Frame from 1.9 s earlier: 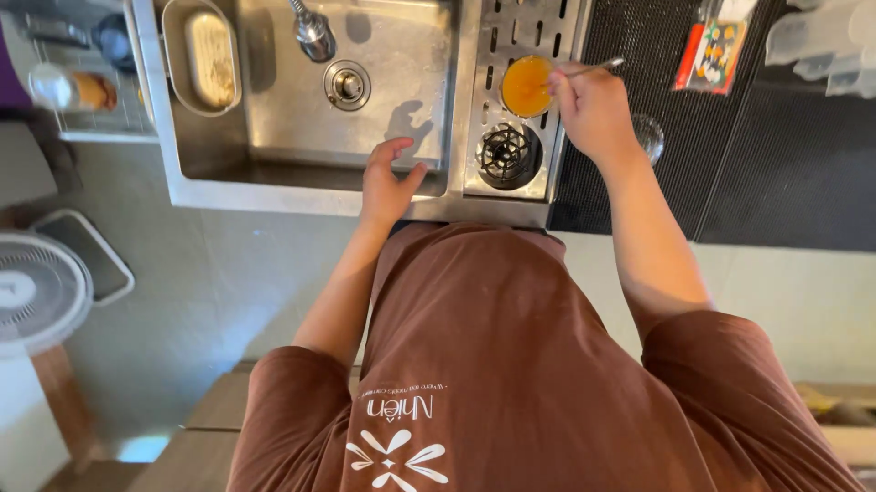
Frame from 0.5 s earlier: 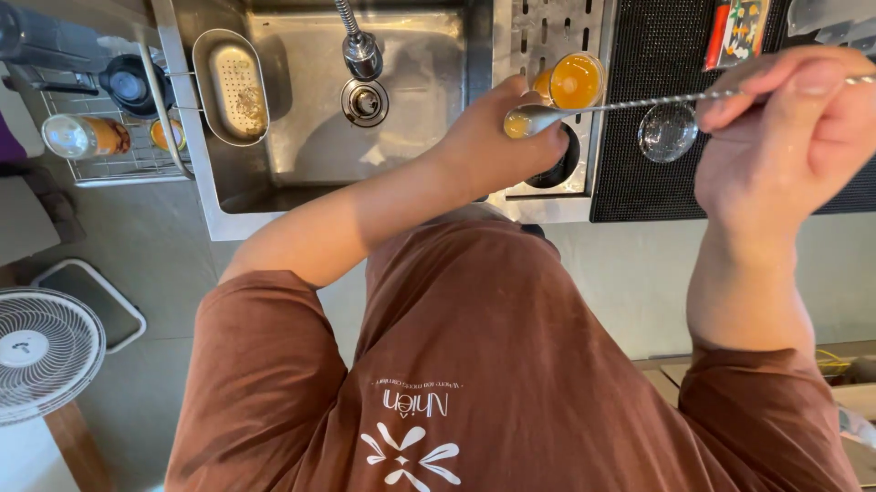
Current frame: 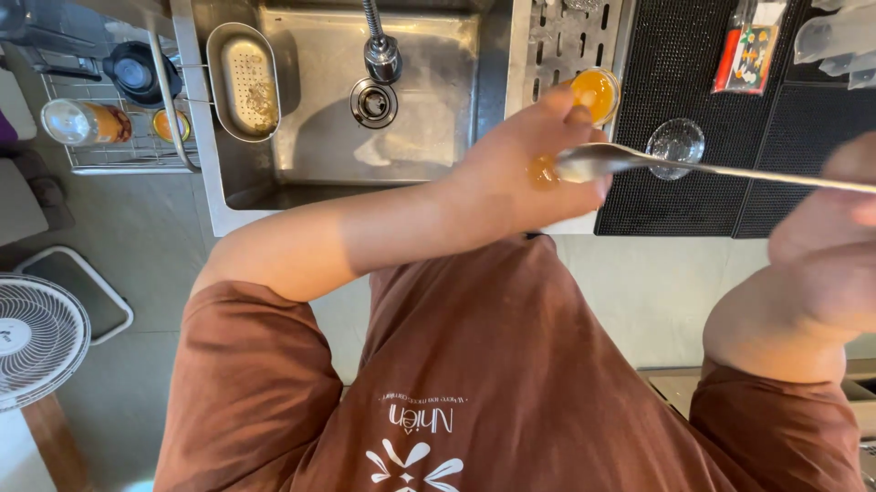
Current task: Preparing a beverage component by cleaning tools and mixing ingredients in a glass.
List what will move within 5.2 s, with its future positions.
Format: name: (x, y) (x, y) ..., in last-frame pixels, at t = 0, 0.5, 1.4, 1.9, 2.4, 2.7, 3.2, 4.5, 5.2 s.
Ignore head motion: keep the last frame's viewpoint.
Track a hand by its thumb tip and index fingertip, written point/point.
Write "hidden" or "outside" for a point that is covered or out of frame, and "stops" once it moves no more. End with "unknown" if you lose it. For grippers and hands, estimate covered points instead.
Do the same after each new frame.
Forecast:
glass of orange drink: (591, 96) (591, 96) (591, 96) (591, 96) (591, 105) (590, 106) (795, 209) outside outside
long twisted metal bar spoon: (787, 136) (815, 145) (642, 116) (641, 110) (652, 147) (676, 185) outside outside outside
left hand: (604, 184)/(595, 144) (609, 291)/(600, 283) (446, 191)/(442, 159) (444, 190)/(441, 163) (598, 136)/(583, 72) (595, 132)/(585, 77) (771, 231)/(794, 172) outside outside

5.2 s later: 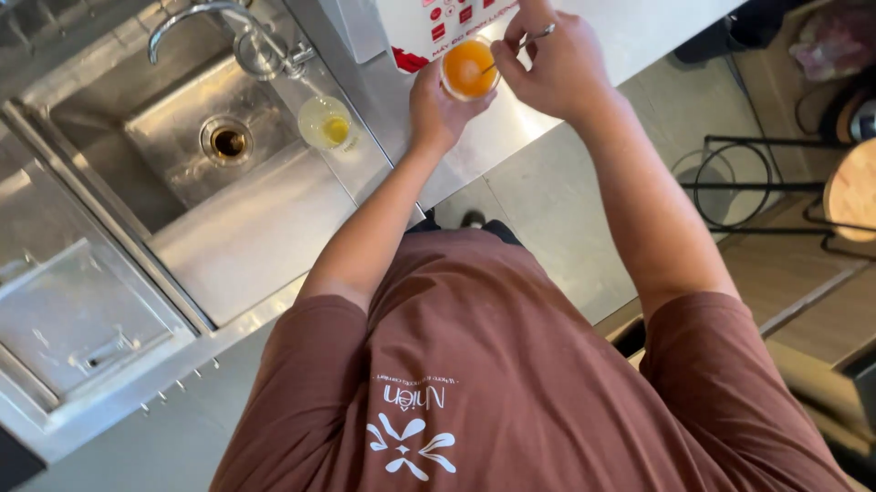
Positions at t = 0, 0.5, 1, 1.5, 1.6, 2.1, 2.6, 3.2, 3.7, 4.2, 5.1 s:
glass of orange drink: (469, 70) (442, 125) (414, 182) (385, 241) (349, 264) (237, 274) (253, 259) stops
long twisted metal bar spoon: (516, 49) (480, 109) (447, 164) (415, 217) (382, 233) (258, 247) (256, 234) (262, 240) (292, 219) (304, 193) (291, 223)

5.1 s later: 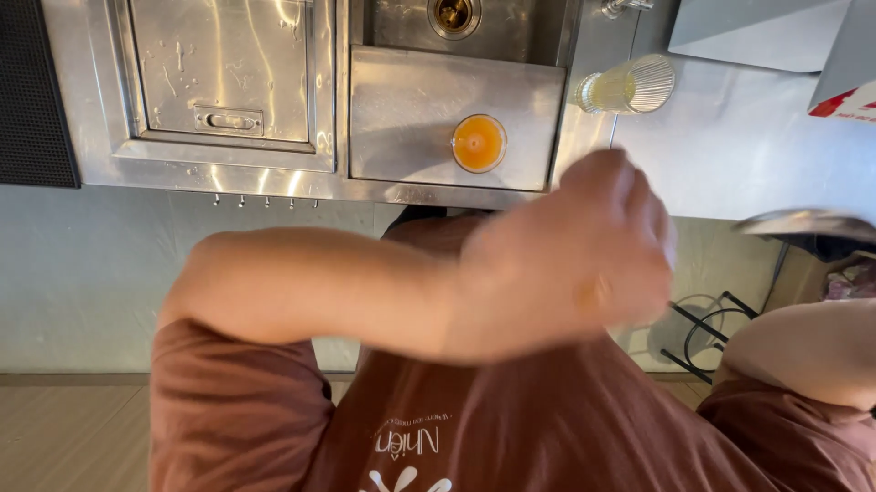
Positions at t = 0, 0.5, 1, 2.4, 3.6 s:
glass of orange drink: (478, 142) (478, 142) (478, 142) outside outside
long twisted metal bar spoon: (664, 155) (658, 168) (572, 171) outside outside

